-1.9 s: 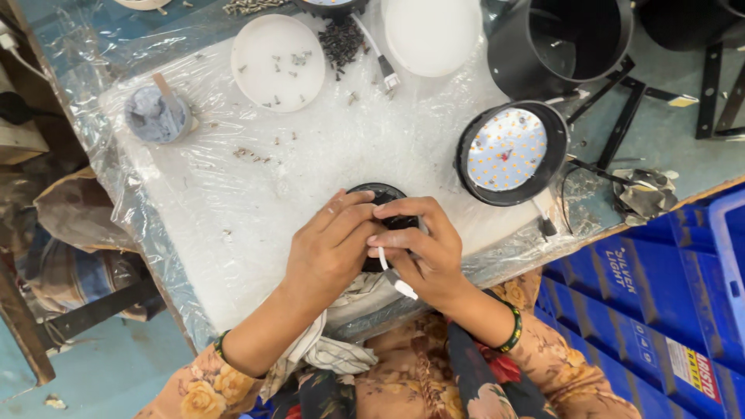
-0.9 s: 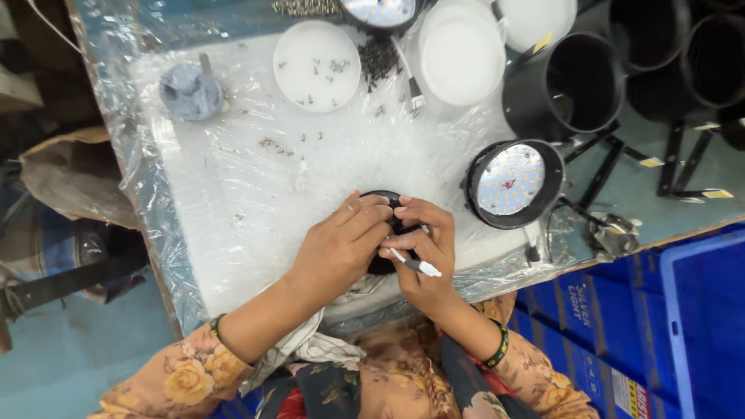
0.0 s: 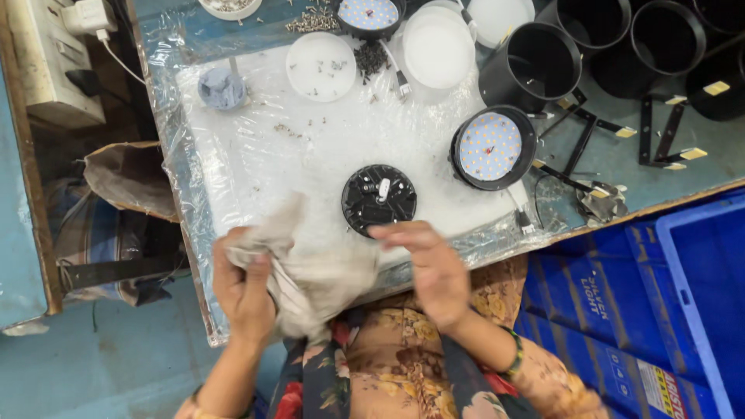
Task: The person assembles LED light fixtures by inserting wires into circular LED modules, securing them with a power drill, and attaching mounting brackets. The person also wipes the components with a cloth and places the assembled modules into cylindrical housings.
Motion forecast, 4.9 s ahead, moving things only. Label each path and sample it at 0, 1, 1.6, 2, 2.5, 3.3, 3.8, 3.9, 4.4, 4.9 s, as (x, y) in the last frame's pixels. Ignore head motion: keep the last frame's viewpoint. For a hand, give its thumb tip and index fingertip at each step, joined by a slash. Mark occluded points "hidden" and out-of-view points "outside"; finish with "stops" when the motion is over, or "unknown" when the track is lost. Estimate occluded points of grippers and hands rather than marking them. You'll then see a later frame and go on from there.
black round LED module with white wire: (378, 201) (378, 201) (376, 213) (378, 214) (380, 213) (376, 215) stops
white striped cloth: (303, 274) (285, 241) (274, 239) stops
left hand: (272, 245)/(272, 221) (324, 242)/(311, 205) (372, 258)/(380, 175) (374, 260)/(377, 178) (375, 259)/(376, 178) (374, 264)/(377, 180) stops
right hand: (429, 272)/(391, 235) (406, 222)/(406, 210) (384, 206)/(390, 198) (381, 202)/(394, 200) (381, 213)/(384, 203) (385, 231)/(386, 200) (386, 312)/(385, 288) (392, 320)/(391, 297) (398, 340)/(401, 324) (395, 336)/(401, 324)

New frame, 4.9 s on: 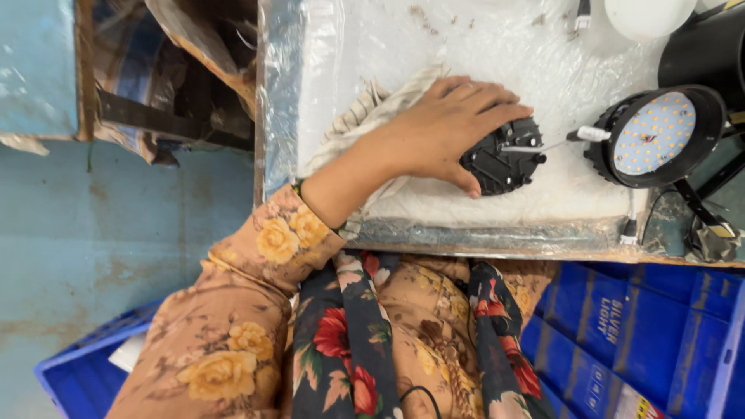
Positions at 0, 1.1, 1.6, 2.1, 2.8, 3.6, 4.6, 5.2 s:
left hand: (468, 199)/(529, 109) (470, 206)/(532, 114) (473, 211)/(532, 117) (474, 206)/(530, 116) (477, 212)/(532, 117) (476, 205)/(529, 115) (475, 210)/(531, 116) (474, 213)/(530, 115)
right hand: (460, 280)/(471, 271) (509, 253)/(518, 261) (506, 171)/(518, 148) (495, 157)/(511, 155) (498, 164)/(542, 154) (503, 159)/(510, 155) (520, 155)/(532, 151) (518, 145)/(530, 142)

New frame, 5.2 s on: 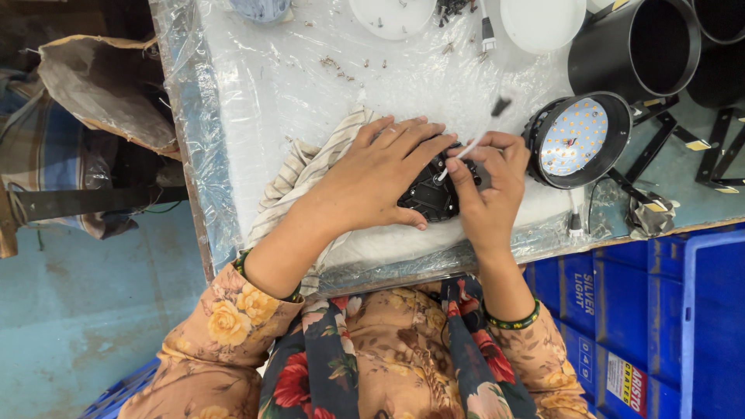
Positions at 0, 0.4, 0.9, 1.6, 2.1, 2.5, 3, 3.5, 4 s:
black round LED module with white wire: (438, 184) (437, 182) (435, 183) (434, 177) (439, 176) stops
left hand: (419, 236)/(449, 136) (421, 235)/(448, 131) (423, 236)/(449, 134) (417, 229)/(446, 134) (423, 231)/(452, 125) (435, 192)/(451, 152) (426, 161)/(435, 138) (430, 149)/(424, 137) (439, 167)/(440, 131)
right hand: (447, 161)/(458, 157) (455, 159)/(493, 121) (438, 179)/(454, 177) (432, 176)/(440, 188) (444, 181)/(466, 166) (467, 145)/(473, 145) (452, 132)/(462, 132) (451, 143)/(457, 132) (450, 148)/(455, 133)

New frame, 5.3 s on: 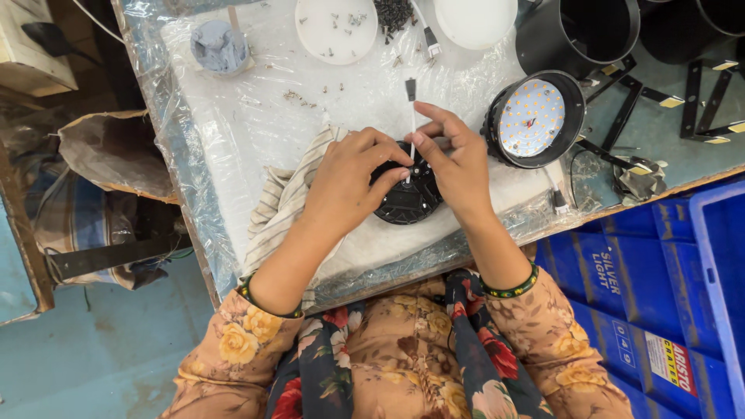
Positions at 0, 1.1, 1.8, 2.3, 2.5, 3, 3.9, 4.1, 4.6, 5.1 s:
black round LED module with white wire: (405, 185) (422, 209) (416, 174) (416, 171) (418, 172) stops
green electric screwdriver: hidden hidden outside (616, 28) (609, 29) (580, 45) (572, 52) (577, 65) (565, 85) (556, 83)
left hand: (405, 174)/(405, 163) (422, 200)/(416, 194) (414, 183)/(424, 132) (411, 190)/(423, 143) (411, 190)/(423, 142) (410, 194)/(419, 132) (413, 194)/(417, 146) (413, 193)/(415, 146) (412, 192)/(414, 146) (410, 192)/(410, 125)

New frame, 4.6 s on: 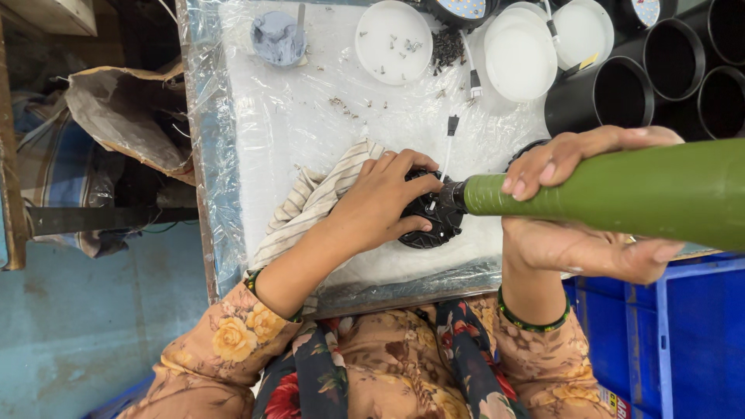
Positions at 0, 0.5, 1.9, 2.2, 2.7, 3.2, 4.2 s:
white striped cloth: (309, 205) (309, 205) (309, 205) (309, 205) (309, 205) (309, 205) (376, 199)
green electric screwdriver: (611, 190) (607, 186) (654, 154) (648, 154) (617, 170) (662, 60) hidden
left hand: (426, 232)/(438, 190) (424, 232)/(440, 171) (421, 233)/(439, 194) (421, 231)/(438, 192) (419, 230)/(438, 180) (367, 262)/(382, 201) (433, 256)/(445, 243)
right hand: (690, 256)/(622, 136) (645, 251)/(589, 137) (689, 237)/(611, 131) (680, 229)/(605, 126) (642, 248)/(571, 146) (696, 188)/(727, 74) (433, 257)/(492, 199)

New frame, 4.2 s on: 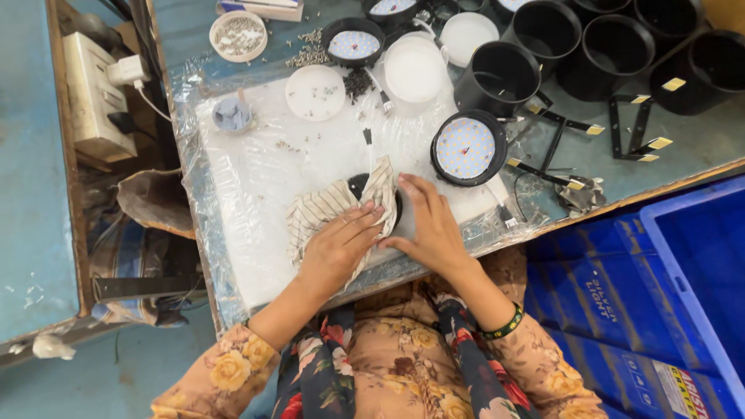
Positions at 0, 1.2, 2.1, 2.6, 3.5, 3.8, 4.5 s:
white striped cloth: (338, 219) (309, 217) (342, 205) (336, 166) (286, 252) (315, 215) (303, 196)
left hand: (374, 242)/(378, 227) (339, 177)/(333, 177) (391, 191)/(382, 181) (332, 128)/(336, 131) (290, 246)/(285, 228) (348, 223)/(336, 185) (298, 164)/(292, 143)
right hand: (381, 247)/(403, 182) (384, 236)/(401, 189) (395, 223)/(416, 186) (407, 217)/(422, 185) (407, 213)/(418, 188) stops

